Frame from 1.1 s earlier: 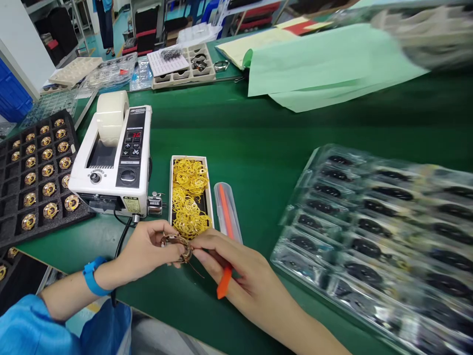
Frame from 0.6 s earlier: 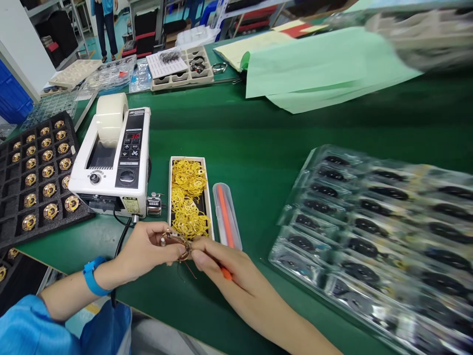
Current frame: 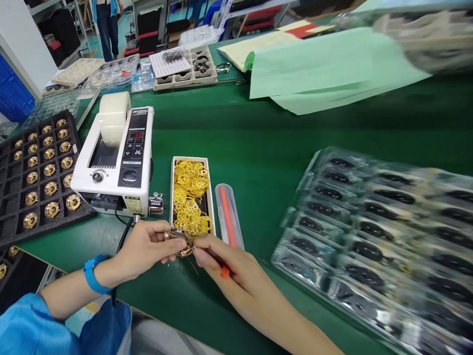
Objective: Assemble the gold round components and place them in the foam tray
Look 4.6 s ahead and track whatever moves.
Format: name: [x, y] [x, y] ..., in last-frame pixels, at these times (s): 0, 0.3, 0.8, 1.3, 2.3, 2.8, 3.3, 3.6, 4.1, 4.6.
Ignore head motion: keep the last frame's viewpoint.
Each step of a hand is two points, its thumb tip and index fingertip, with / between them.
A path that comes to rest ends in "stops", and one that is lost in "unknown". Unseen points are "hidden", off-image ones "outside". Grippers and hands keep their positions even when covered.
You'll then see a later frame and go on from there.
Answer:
orange plastic stick: [224, 270] [224, 273] [230, 265] [223, 261] [228, 258] [233, 257] [237, 255] [240, 254] [236, 253] [234, 251]
gold watch case: [181, 243] [180, 246] [183, 248] [192, 242] [189, 245] [200, 251] [215, 258] [226, 264] [222, 259] [217, 254]
piece of clear tape: hidden hidden hidden hidden [105, 204] [102, 207] [133, 210] [216, 270] [208, 261] [206, 257]
left hand: [198, 242]/[177, 250] [200, 245]/[173, 251] [198, 246]/[173, 252] [199, 242]/[182, 243] [175, 244]/[189, 246] [97, 210]/[110, 217] [136, 209]/[132, 224] [206, 250]/[186, 261] [200, 247]/[189, 258] [198, 245]/[188, 254]
right hand: [193, 245]/[198, 267] [192, 250]/[193, 267] [197, 245]/[207, 275] [195, 243]/[203, 262] [200, 235]/[198, 260] unknown

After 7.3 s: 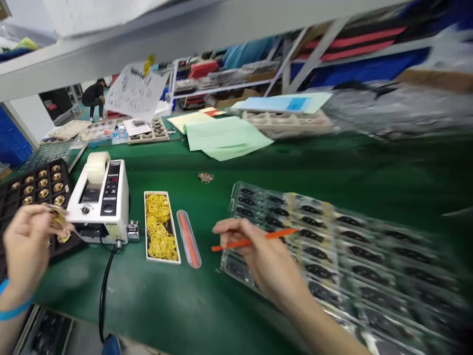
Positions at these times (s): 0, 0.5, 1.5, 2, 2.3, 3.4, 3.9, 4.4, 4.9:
orange plastic stick: [255, 240] [217, 264] [205, 276] [187, 290] [210, 275] [187, 276] [186, 260] [201, 250] [186, 271]
gold watch case: [56, 217] [155, 244] [157, 247] [159, 247] [155, 250] [157, 253] [160, 257] [153, 243] [157, 248]
left hand: [73, 223]/[67, 222] [159, 246]/[162, 231] [163, 257]/[163, 236] [163, 256]/[165, 238] [164, 255]/[164, 242] [171, 264]/[168, 243] [166, 270]/[172, 244] [156, 256]/[161, 232] [157, 257]/[162, 237]
right hand: [238, 218]/[214, 233] [188, 253]/[181, 259] [185, 266]/[171, 258] [176, 274]/[161, 268] [196, 268]/[176, 258] [171, 260]/[169, 261] [173, 253]/[167, 256] [175, 251]/[178, 259] [165, 260]/[163, 266]

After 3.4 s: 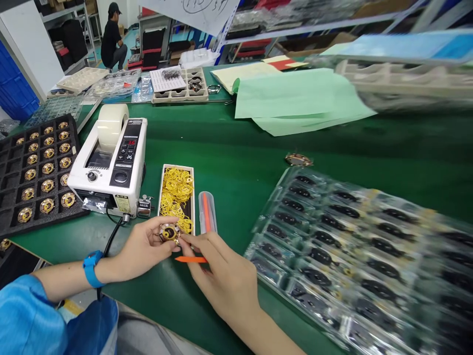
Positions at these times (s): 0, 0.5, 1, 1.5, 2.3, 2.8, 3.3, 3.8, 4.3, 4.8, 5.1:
orange plastic stick: [201, 260] [202, 243] [227, 237] [201, 255] [222, 234] [343, 195] [285, 216] [221, 238] [212, 240] [209, 244] [202, 247]
gold watch case: [169, 233] [171, 237] [166, 220] [171, 226] [159, 214] [160, 221] [163, 224] [171, 234] stops
clear plastic tray of case backs: [351, 256] [351, 256] [351, 256] [351, 256] [351, 256] [405, 286] [381, 273] [354, 258] stops
round metal case back: hidden hidden hidden hidden hidden hidden hidden [195, 230] [176, 239] [175, 238] [173, 236]
left hand: [182, 245]/[182, 222] [175, 249]/[188, 222] [166, 233]/[176, 209] [166, 233]/[176, 214] [163, 222]/[164, 202] [169, 230]/[165, 207] [169, 238]/[171, 213] [177, 248]/[184, 220] [183, 252]/[188, 225] [183, 253]/[190, 226] [184, 241]/[184, 228]
right hand: [185, 241]/[181, 241] [187, 233]/[179, 235] [192, 233]/[193, 241] [177, 239]/[173, 245] [197, 223]/[199, 237] [311, 195]/[304, 202] unknown

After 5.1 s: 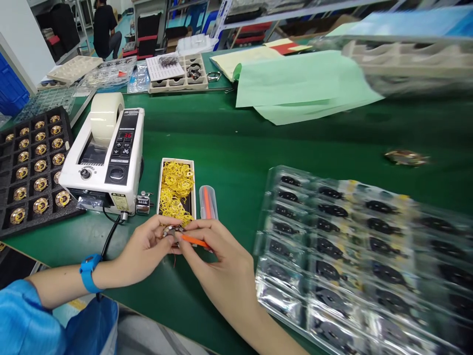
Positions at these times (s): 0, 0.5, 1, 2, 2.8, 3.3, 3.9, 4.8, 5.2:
orange plastic stick: [204, 245] [205, 240] [211, 267] [210, 265] [205, 264] [219, 267] [207, 275] [206, 264] [208, 253]
gold watch case: [173, 235] [173, 236] [176, 244] [174, 242] [172, 240] [173, 251] [167, 249] [173, 237] [177, 239]
left hand: [185, 239]/[184, 225] [183, 233]/[179, 226] [171, 240]/[181, 243] [180, 246]/[189, 232] [176, 245]/[182, 233] [187, 250]/[171, 242] [174, 255]/[169, 250] [184, 237]/[170, 241] [168, 239]/[181, 238]
right hand: [183, 234]/[180, 241] [178, 231]/[181, 241] [187, 246]/[183, 250] [184, 244]/[176, 240] [179, 243]/[175, 240] [191, 241]/[183, 243] [180, 250]/[186, 269] [178, 240]/[193, 259] [184, 234]/[187, 254]

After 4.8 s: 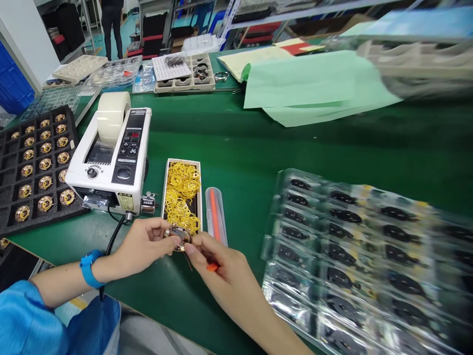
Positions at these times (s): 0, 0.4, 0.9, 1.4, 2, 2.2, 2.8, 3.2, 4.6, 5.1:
orange plastic stick: [213, 267] [216, 256] [230, 254] [231, 250] [220, 248] [221, 249] [219, 249] [221, 246] [282, 172] [266, 201]
gold watch case: [179, 239] [184, 240] [188, 232] [188, 236] [186, 244] [187, 245] [186, 245] [185, 241] [238, 163] [239, 148]
round metal case back: [179, 235] [182, 234] [186, 233] [188, 238] [186, 247] [187, 248] [186, 248] [186, 242] hidden hidden
piece of clear tape: [97, 203] [97, 203] [95, 206] [122, 209] [187, 250] [187, 250] [187, 251] [188, 250] hidden hidden
left hand: [191, 239]/[175, 243] [174, 241]/[187, 240] [90, 205]/[108, 216] [124, 199]/[124, 217] [183, 245]/[176, 256] [182, 245]/[174, 256] [182, 245]/[175, 257] [171, 235]/[160, 240] [106, 246]/[106, 230] unknown
right hand: [184, 242]/[199, 262] [191, 236]/[193, 256] [195, 247]/[191, 250] [203, 249]/[196, 255] [201, 247]/[197, 263] [199, 247]/[193, 262] [199, 248]/[194, 264] [201, 244]/[196, 258] [252, 173]/[243, 177] [247, 192]/[239, 186]

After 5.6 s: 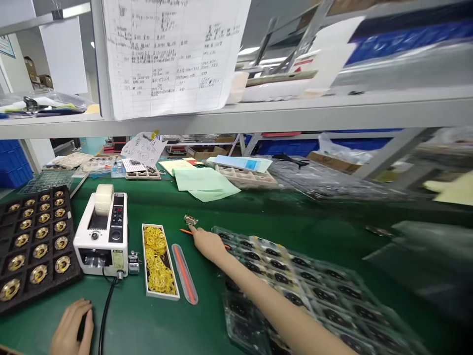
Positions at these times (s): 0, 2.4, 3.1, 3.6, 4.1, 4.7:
orange plastic stick: [205, 239] hidden hidden hidden [227, 300] [209, 308]
gold watch case: [14, 207] [14, 207] [14, 212] [31, 200] [154, 273] [159, 266]
left hand: [90, 317]/[94, 310] [40, 336]/[50, 325] [19, 209]/[13, 207] [32, 195]/[31, 195] [157, 270]/[159, 262] [161, 278]/[162, 257]

